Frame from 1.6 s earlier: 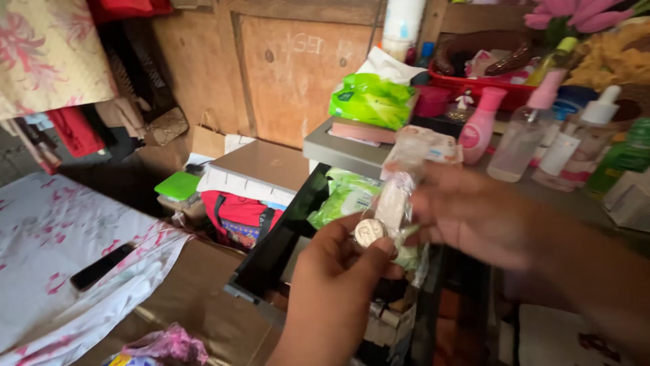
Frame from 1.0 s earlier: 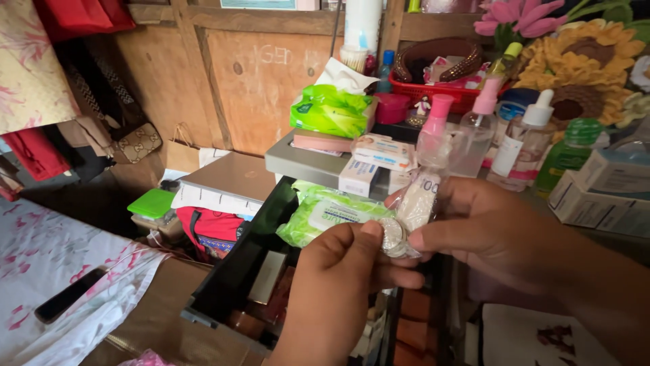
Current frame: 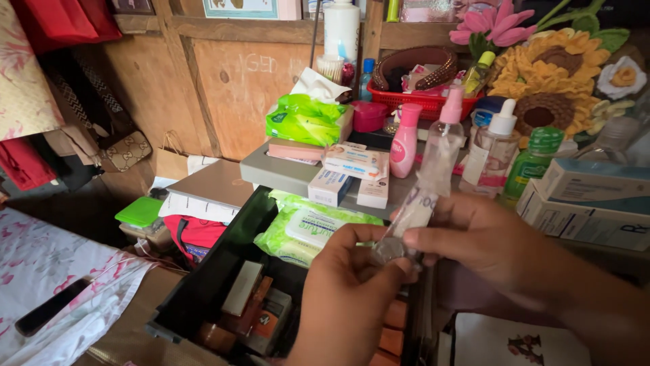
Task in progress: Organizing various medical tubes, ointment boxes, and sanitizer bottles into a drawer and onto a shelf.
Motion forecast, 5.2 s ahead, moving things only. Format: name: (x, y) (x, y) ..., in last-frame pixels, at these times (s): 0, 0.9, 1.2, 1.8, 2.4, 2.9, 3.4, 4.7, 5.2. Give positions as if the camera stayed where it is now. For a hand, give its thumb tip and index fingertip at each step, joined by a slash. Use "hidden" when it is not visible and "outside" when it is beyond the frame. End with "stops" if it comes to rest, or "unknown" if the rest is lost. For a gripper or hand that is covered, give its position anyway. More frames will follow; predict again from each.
clear plastic bag with coins and banknote: (414, 213) (423, 189) (432, 187) stops
white hemorrhoid ointment tube: hidden hidden hidden hidden hidden hidden hidden (272, 293) (309, 257)
pink cream tube: hidden hidden hidden hidden hidden hidden hidden (286, 337) (308, 311)
patterned lip balm tube with white cap: hidden hidden hidden hidden hidden hidden hidden (259, 310) (280, 267)
left hand: (407, 263)/(393, 238) (342, 277)/(336, 270) (291, 279)/(289, 273) (201, 331)/(196, 314) (193, 344)/(194, 321) (185, 344)/(185, 330) (184, 350)/(186, 329) (196, 325)/(197, 315) (280, 250)/(313, 274)
right hand: (414, 237)/(401, 231) (436, 206)/(426, 190) (392, 208)/(386, 181) (280, 290)/(281, 278) (316, 349)/(311, 348) outside outside (254, 282)/(257, 295) (291, 235)/(277, 257)

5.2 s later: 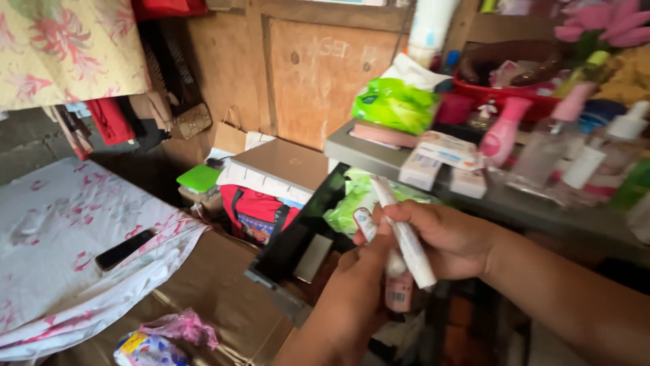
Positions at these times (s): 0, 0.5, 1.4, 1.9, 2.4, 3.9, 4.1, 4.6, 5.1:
white hemorrhoid ointment tube: (402, 231) (502, 213) (642, 227) (635, 231) (633, 233) (505, 179) (457, 181) (445, 184) (465, 177)
pink cream tube: (398, 280) (468, 277) (543, 246) (526, 240) (532, 231) (364, 160) (322, 164) (308, 169) (326, 160)
patterned lip balm tube with white cap: (374, 236) (437, 245) (507, 236) (495, 235) (502, 238) (326, 178) (286, 185) (271, 194) (289, 186)
left hand: (381, 219)/(400, 248) (460, 263)/(477, 281) (569, 237)/(543, 241) (555, 242)/(528, 245) (569, 237)/(529, 236) (396, 186)/(367, 171) (351, 180)/(330, 179) (335, 189)/(314, 184) (355, 187)/(344, 176)
right hand: (388, 208)/(370, 227) (518, 195)/(493, 184) outside outside outside/(648, 220) (533, 196)/(515, 161) (484, 197)/(472, 165) (470, 201)/(457, 169) (493, 193)/(472, 156)

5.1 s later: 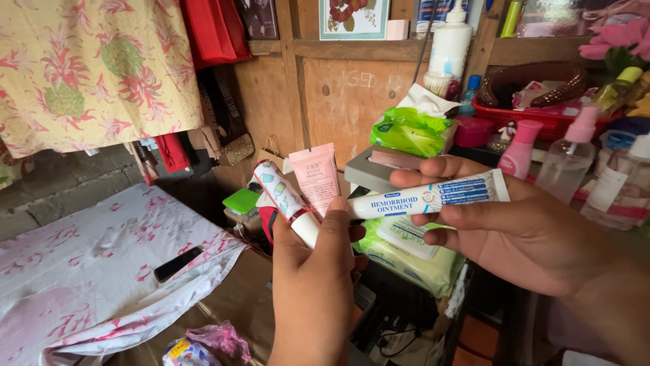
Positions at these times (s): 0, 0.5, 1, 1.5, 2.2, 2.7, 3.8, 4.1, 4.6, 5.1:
white hemorrhoid ointment tube: (429, 196) (448, 198) (448, 199) (446, 203) (430, 203) (428, 206) (429, 223) (438, 222) (467, 196) (454, 206)
pink cream tube: (318, 182) (334, 179) (336, 181) (333, 182) (329, 186) (325, 186) (327, 184) (331, 185) (333, 186) (331, 178)
patterned lip balm tube with white cap: (287, 202) (303, 197) (304, 200) (303, 200) (298, 205) (298, 205) (292, 205) (295, 205) (296, 202) (293, 197)
left hand: (339, 204)/(335, 196) (355, 200)/(342, 192) (356, 203)/(343, 194) (356, 198)/(339, 196) (349, 201)/(332, 201) (345, 207)/(332, 204) (346, 206)/(341, 200) (355, 205)/(349, 199) (349, 201)/(341, 202) (351, 201)/(338, 195)
right hand: (450, 210)/(435, 179) (472, 211)/(459, 188) (470, 214)/(454, 188) (470, 219)/(458, 193) (455, 201)/(437, 195) (449, 205)/(432, 193) (437, 241)/(436, 210) (456, 250)/(436, 208) (481, 196)/(452, 189) (470, 211)/(439, 207)

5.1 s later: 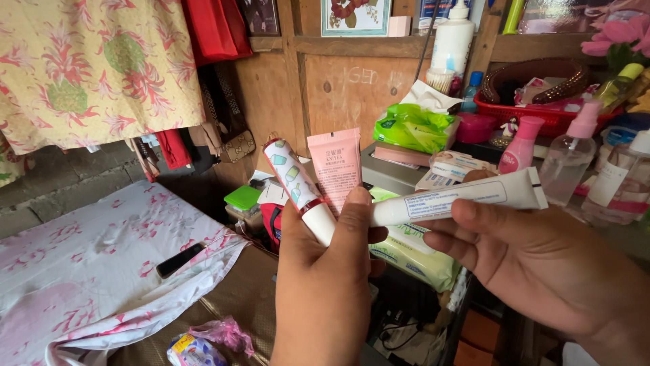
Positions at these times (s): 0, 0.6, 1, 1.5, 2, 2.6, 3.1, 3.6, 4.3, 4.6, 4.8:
white hemorrhoid ointment tube: (458, 200) (453, 206) (452, 210) (453, 211) (453, 210) (447, 213) (442, 215) (433, 227) (424, 243) stops
pink cream tube: (338, 173) (342, 177) (344, 184) (346, 185) (347, 183) (344, 185) (339, 186) (323, 191) (307, 194) stops
patterned lip balm tube with white cap: (301, 191) (304, 192) (309, 198) (313, 198) (315, 195) (312, 198) (306, 197) (289, 203) (275, 204) stops
left hand: (358, 195)/(344, 189) (360, 197)/(343, 192) (365, 206)/(342, 192) (366, 210)/(343, 192) (368, 208)/(345, 187) (364, 209)/(342, 190) (357, 212)/(341, 197) (340, 218)/(327, 202) (320, 221)/(312, 202) stops
right hand: (474, 205)/(444, 201) (464, 206)/(433, 195) (460, 205)/(431, 193) (459, 213)/(433, 204) (461, 217)/(431, 202) (456, 224)/(431, 200) (447, 228)/(421, 207) (439, 245)/(418, 213) (421, 259)/(409, 231) stops

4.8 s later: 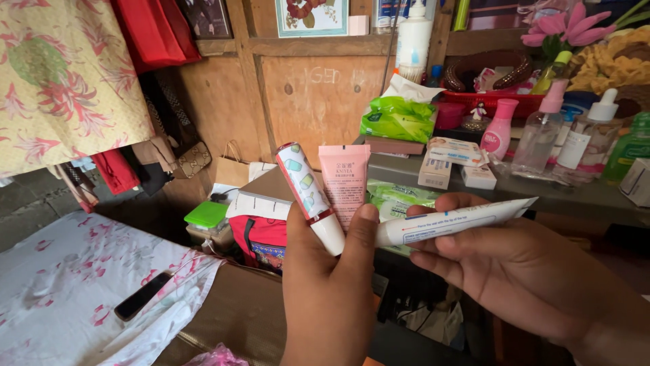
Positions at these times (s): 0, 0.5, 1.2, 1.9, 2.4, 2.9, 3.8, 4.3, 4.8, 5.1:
white hemorrhoid ointment tube: (455, 221) (456, 221) (464, 205) (545, 189) (585, 180) (608, 182) outside outside outside (576, 163)
pink cream tube: (344, 184) (347, 184) (346, 175) (422, 161) (479, 158) (491, 162) outside (597, 141) (507, 142) (461, 145)
patterned lip balm tube with white cap: (311, 198) (313, 198) (309, 193) (386, 179) (444, 174) (461, 179) (630, 131) (564, 168) (475, 159) (430, 159)
left hand: (367, 211)/(346, 190) (369, 211)/(346, 189) (369, 200)/(354, 178) (454, 188)/(418, 169) (513, 182)/(467, 170) (530, 185)/(481, 178) outside/(639, 132) outside/(575, 159) (551, 166)/(497, 161) (494, 168)/(456, 161)
right hand: (453, 235)/(438, 213) (455, 234)/(439, 213) (463, 210)/(434, 198) (533, 192)/(495, 182) (588, 164)/(542, 181) (591, 178)/(556, 178) outside outside (616, 179)/(580, 154) (555, 182)/(524, 165)

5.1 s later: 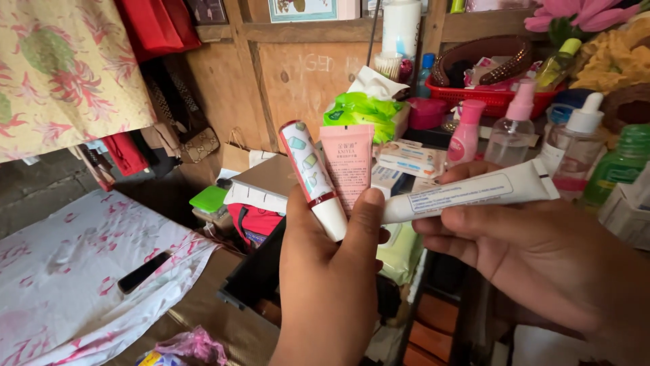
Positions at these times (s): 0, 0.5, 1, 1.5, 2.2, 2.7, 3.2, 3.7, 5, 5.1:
white hemorrhoid ointment tube: (469, 194) (405, 191) (386, 193) (422, 113) (390, 160) (367, 152) stops
pink cream tube: (348, 167) (312, 170) (302, 172) (297, 183) (313, 193) (392, 224) (445, 157) (421, 167) (425, 175) (425, 175)
patterned lip balm tube with white cap: (314, 180) (279, 181) (269, 182) (266, 191) (282, 201) (359, 228) (335, 236) (342, 239) (492, 165) (496, 179)
left hand: (373, 196)/(351, 181) (324, 194)/(313, 186) (312, 195)/(301, 187) (305, 197)/(295, 199) (318, 208)/(307, 203) (378, 254)/(369, 226) (354, 253)/(348, 244) (362, 250)/(355, 245) (387, 270)/(385, 270) (383, 272)/(384, 271)
right hand: (466, 209)/(441, 186) (410, 205)/(390, 195) (391, 208)/(374, 192) (433, 131)/(422, 123) (398, 173)/(405, 156) (402, 218)/(384, 215) (474, 162)/(472, 127) (431, 187)/(439, 161) (498, 181)/(514, 164) (495, 192)/(514, 182)

